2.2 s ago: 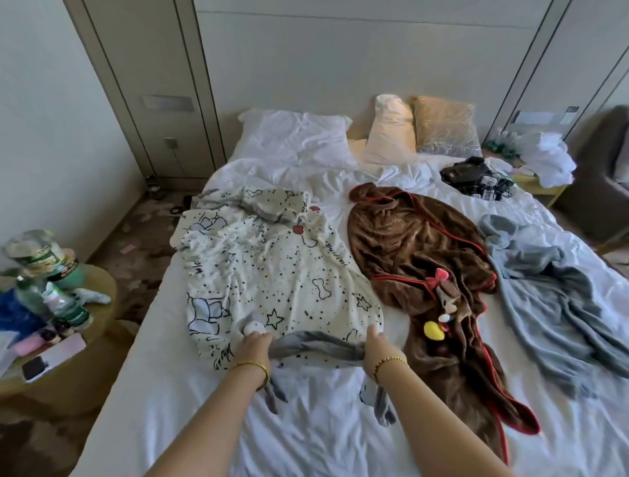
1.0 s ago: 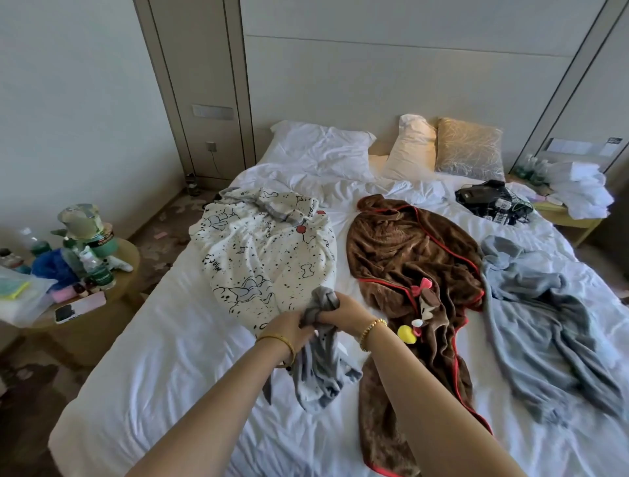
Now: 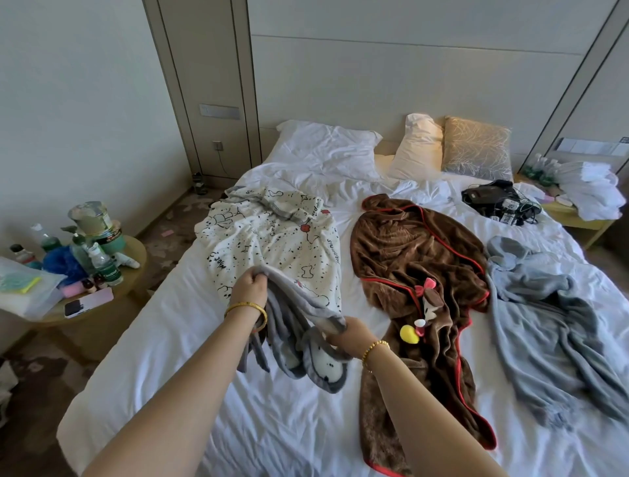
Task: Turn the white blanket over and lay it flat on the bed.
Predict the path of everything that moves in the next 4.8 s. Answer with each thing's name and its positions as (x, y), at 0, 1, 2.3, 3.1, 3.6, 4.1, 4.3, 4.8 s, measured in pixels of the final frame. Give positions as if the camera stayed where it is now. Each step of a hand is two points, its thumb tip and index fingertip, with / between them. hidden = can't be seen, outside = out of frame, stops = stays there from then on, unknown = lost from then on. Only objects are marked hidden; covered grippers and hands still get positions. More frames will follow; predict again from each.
white dog-print blanket with grey trim: (280, 275) (285, 272) (271, 275) (277, 280) (280, 263) (280, 269) stops
left hand: (259, 271)/(268, 272) (230, 286)/(233, 288) (279, 302)/(279, 294) (242, 295)/(244, 285) (291, 291)/(295, 277) (297, 279)/(293, 289) (288, 286)/(280, 287) (295, 285)/(292, 285)
right hand: (324, 336)/(328, 338) (387, 340)/(388, 345) (275, 328)/(285, 329) (293, 338)/(298, 340) (304, 293)/(298, 290) (300, 302)/(295, 312) (303, 297)/(306, 300) (303, 293)/(294, 281)

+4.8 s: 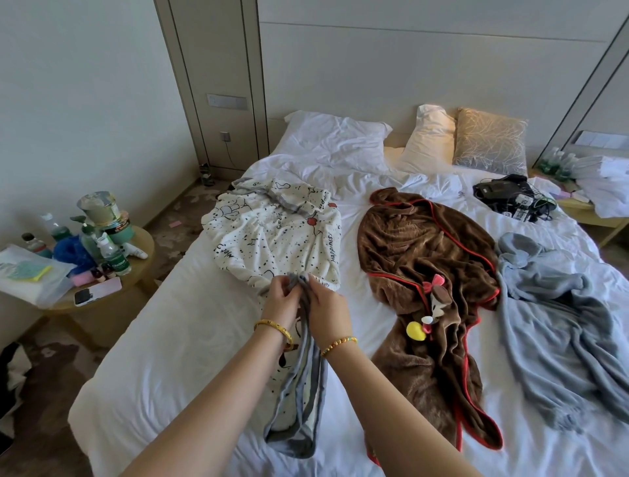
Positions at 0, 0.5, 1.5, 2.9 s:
white dog-print blanket with grey trim: (283, 266) (282, 265) (281, 266) (299, 260)
left hand: (301, 280)/(298, 280) (293, 275)/(303, 284) (299, 281)/(311, 287) (262, 237)/(260, 231)
right hand: (310, 289)/(300, 276) (297, 297)/(292, 294) (301, 294)/(299, 292) (379, 311)/(373, 313)

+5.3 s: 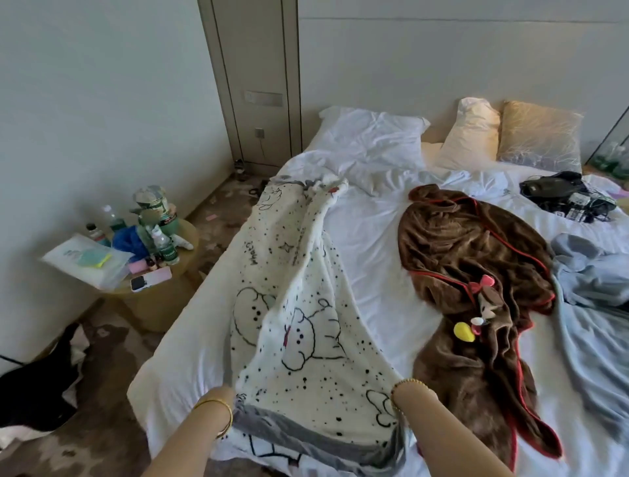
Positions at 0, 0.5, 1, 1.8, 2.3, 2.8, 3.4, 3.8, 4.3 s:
white dog-print blanket with grey trim: hidden (338, 199) (280, 310) (292, 293) (290, 290) (284, 278) (285, 281) (320, 191) (354, 173)

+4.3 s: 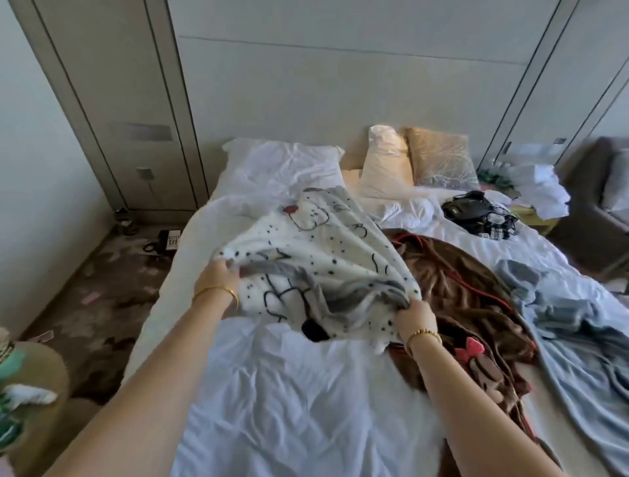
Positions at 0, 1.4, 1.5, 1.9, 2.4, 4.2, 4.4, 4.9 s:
white dog-print blanket with grey trim: (319, 270) (323, 426) (322, 416) (314, 174) (295, 224) hidden hidden hidden
right hand: (408, 314)/(401, 308) (379, 430)/(373, 419) (375, 414)/(365, 409) (405, 113)/(427, 53) (410, 228)/(433, 159) unknown

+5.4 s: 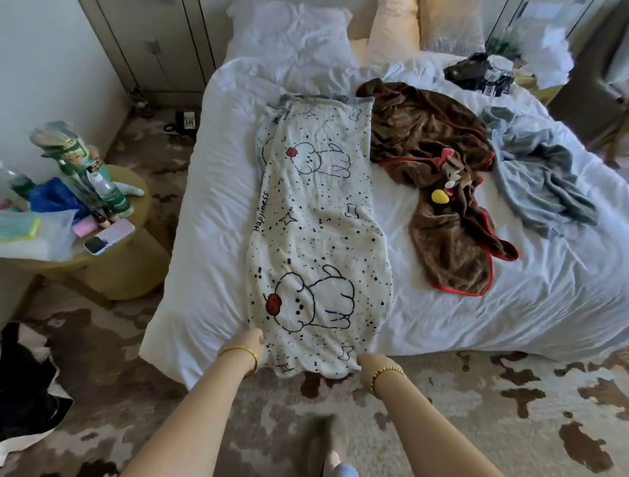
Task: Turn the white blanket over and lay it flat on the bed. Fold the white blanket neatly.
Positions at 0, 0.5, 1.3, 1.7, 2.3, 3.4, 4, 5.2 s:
white dog-print blanket with grey trim: (316, 231) (319, 189) (307, 160) (309, 162) (318, 155) (315, 157) (306, 166) (311, 167)
left hand: (256, 341)/(258, 349) (274, 211)/(275, 213) (271, 181)/(271, 181) (258, 184)/(259, 185) (306, 179)/(313, 173) (255, 172)/(254, 177) (246, 202)/(244, 202) (268, 168)/(257, 175)
right hand: (374, 379)/(361, 363) (353, 230)/(346, 231) (271, 167)/(274, 173) (307, 174)/(303, 172) (297, 163)/(306, 168) (318, 160)/(317, 163) (279, 158)/(286, 165) (304, 164)/(303, 163)

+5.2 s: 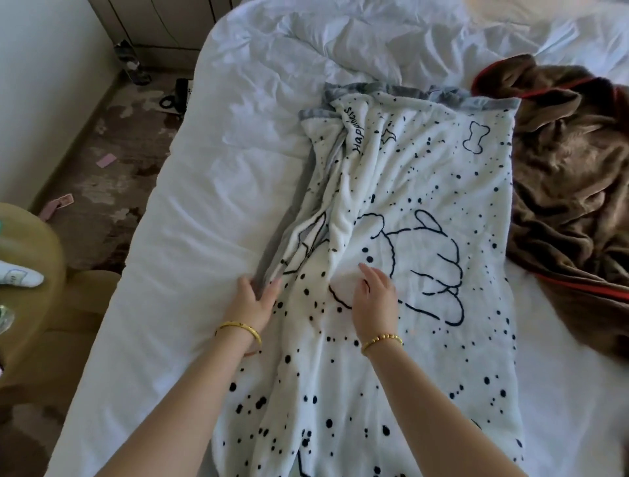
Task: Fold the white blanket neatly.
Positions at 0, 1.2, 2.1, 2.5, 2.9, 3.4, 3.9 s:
white dog-print blanket with grey trim: (383, 295) (424, 299) (419, 265) (435, 291) (429, 296) (423, 274) (431, 273)
left hand: (278, 277)/(255, 277) (312, 269)/(327, 288) (334, 248)/(334, 241) (355, 362)/(351, 349) (326, 290)/(337, 279) (319, 214)/(323, 221) (322, 200)/(315, 195)
right hand: (364, 278)/(361, 265) (384, 287)/(389, 278) (372, 245)/(371, 228) (378, 312)/(381, 304) (338, 278)/(352, 266) (472, 212)/(464, 218) (375, 228)/(374, 234)

